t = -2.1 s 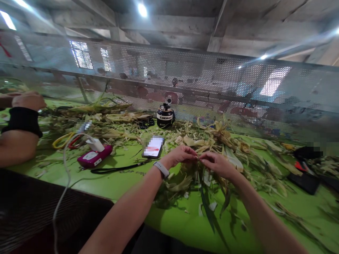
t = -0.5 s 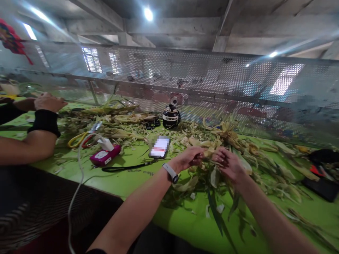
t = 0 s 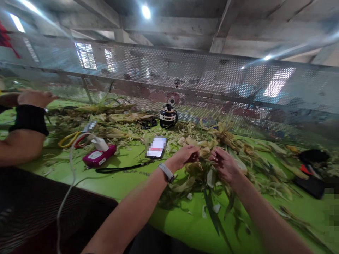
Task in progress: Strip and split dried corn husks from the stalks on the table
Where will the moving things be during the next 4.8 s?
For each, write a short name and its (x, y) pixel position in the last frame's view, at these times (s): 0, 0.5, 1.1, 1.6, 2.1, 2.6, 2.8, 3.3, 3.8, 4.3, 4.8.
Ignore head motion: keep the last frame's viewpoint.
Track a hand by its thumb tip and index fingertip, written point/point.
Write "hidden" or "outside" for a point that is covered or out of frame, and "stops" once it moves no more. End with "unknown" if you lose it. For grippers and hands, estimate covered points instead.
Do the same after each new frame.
dried corn husk with stem: (204, 152) (209, 161) (204, 143) (199, 132) (205, 132) (207, 132) (207, 133) (205, 132) (198, 132) (199, 133) (204, 135)
black-handled scissors: hidden hidden hidden hidden hidden hidden hidden (232, 159) (209, 153) (211, 154) (212, 156)
left hand: (202, 147)/(198, 153) (214, 166)/(210, 172) (198, 145)/(197, 146) (192, 140)/(191, 141) (195, 142)/(194, 145) (197, 142)/(196, 147) (197, 143)/(197, 148) (197, 144)/(196, 146) (195, 145)/(196, 145) (196, 145)/(197, 146) (199, 148)/(200, 150)
right hand: (214, 148)/(218, 154) (215, 146)/(216, 151) (223, 143)/(224, 146) (223, 159)/(222, 163) (231, 170)/(230, 167) (238, 171)/(232, 167) (251, 176)/(248, 174) (234, 167)/(234, 163) (214, 161)/(213, 156) (216, 161)/(216, 158) (215, 162)/(216, 161)

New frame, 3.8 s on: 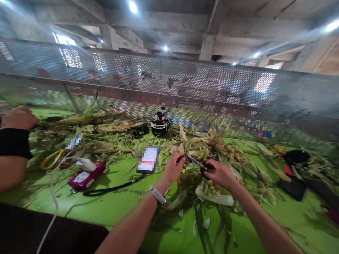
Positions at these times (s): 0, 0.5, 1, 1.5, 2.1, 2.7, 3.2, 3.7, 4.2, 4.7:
dried corn husk with stem: (188, 144) (190, 145) (194, 147) (194, 146) (198, 148) (202, 150) (190, 140) (193, 142) (196, 151) (193, 160)
black-handled scissors: (200, 164) (202, 165) (203, 166) (207, 170) (208, 176) (206, 175) (206, 175) (203, 179) (206, 179) hidden
left hand: (186, 158)/(187, 158) (186, 158)/(187, 158) (189, 161)/(191, 162) (186, 155)/(187, 156) (189, 157)/(189, 160) (192, 160)/(192, 164) (185, 155)/(184, 151) (181, 153)/(180, 153) (190, 160)/(189, 159) (194, 163)/(194, 162)
right hand: (204, 172)/(204, 167) (206, 172)/(206, 168) (206, 173)/(207, 172) (206, 176)/(211, 177) (206, 182)/(210, 182) (205, 181)/(209, 182) (207, 179)/(209, 178) (207, 177)/(206, 171) (203, 156)/(200, 152) (201, 168)/(193, 166)

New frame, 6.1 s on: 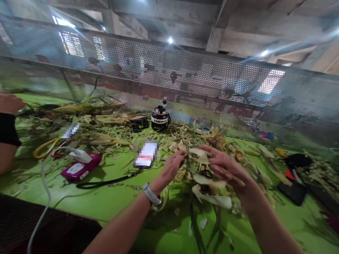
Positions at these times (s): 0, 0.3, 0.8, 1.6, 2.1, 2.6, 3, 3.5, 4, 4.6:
dried corn husk with stem: (195, 157) (200, 158) (190, 160) (193, 156) (192, 155) (192, 152) (190, 147) (199, 172) (193, 184) (187, 162)
left hand: (186, 155)/(186, 163) (197, 161)/(190, 172) (186, 156)/(183, 161) (189, 151)/(185, 161) (186, 151)/(180, 162) (187, 154)/(182, 165) (187, 153)/(183, 164) (196, 169)/(188, 178) (199, 178)/(184, 184) (185, 150)/(179, 163)
right hand: (208, 161)/(199, 149) (215, 151)/(208, 143) (204, 167)/(203, 161) (202, 157)/(197, 155) (195, 160)/(195, 158) (197, 157)/(197, 161) (193, 161)/(191, 160) (195, 158)/(194, 164) (188, 162)/(191, 172) (193, 176)/(197, 180)

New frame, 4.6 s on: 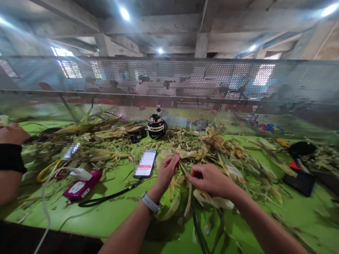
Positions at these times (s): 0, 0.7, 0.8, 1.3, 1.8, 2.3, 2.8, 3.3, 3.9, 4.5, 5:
dried corn husk with stem: (183, 167) (181, 165) (180, 167) (194, 169) (188, 168) (186, 160) (182, 168) (187, 168) (191, 160) (193, 162) (186, 160)
left hand: (180, 154)/(176, 168) (179, 153)/(182, 154) (179, 153)/(182, 154) (197, 171)/(200, 177) (184, 156)/(185, 156) (184, 158)/(185, 162) (180, 157)/(183, 157) (187, 160)/(187, 164) (191, 163)/(193, 162) (191, 165)/(192, 164) (185, 161)/(183, 160)
right hand: (190, 179)/(195, 183) (182, 185)/(185, 187) (179, 184)/(183, 176) (201, 149)/(204, 156) (188, 164)/(189, 169) (190, 166)/(192, 174) (185, 181)/(181, 163) (190, 173)/(187, 172) (196, 162)/(195, 163) (198, 161)/(198, 164) (193, 165)/(191, 162)

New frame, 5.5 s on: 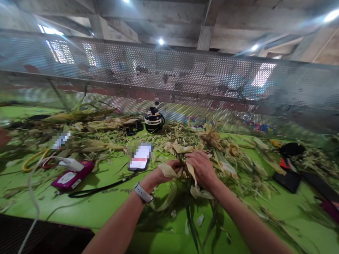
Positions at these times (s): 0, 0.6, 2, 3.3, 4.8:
dried corn husk with stem: (182, 160) (190, 153) (181, 157) (190, 158) (183, 159)
left hand: (188, 174)/(184, 174) (185, 162)/(185, 158) (178, 153)/(176, 156) (187, 161)/(183, 167) (185, 161)/(180, 157)
right hand: (189, 164)/(183, 164) (192, 156)/(189, 155) (187, 163)/(182, 159) unknown

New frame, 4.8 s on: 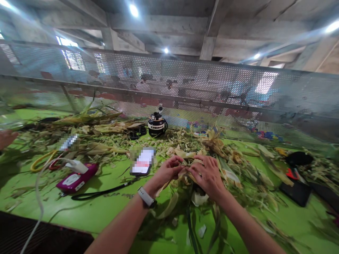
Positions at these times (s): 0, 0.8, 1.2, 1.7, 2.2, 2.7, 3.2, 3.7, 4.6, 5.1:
dried corn husk with stem: (185, 165) (186, 164) (187, 163) (188, 164) (186, 164) (188, 165) (188, 165) (187, 165) (187, 164) (193, 167)
left hand: (187, 167)/(182, 163) (187, 165)/(184, 160) (188, 165)/(184, 160) (189, 168)/(186, 162) (188, 168)/(185, 162) (191, 172)/(187, 166) (189, 169)/(185, 163) (189, 169)/(186, 164) (180, 156)/(180, 160) (189, 172)/(196, 166)
right hand: (191, 167)/(192, 169) (194, 168)/(193, 171) (195, 167)/(194, 170) (191, 165)/(192, 170) (191, 166)/(191, 168) (192, 166)/(189, 163) (194, 165)/(193, 169) (191, 168)/(190, 171) (196, 168)/(196, 170) (190, 175)/(189, 177)

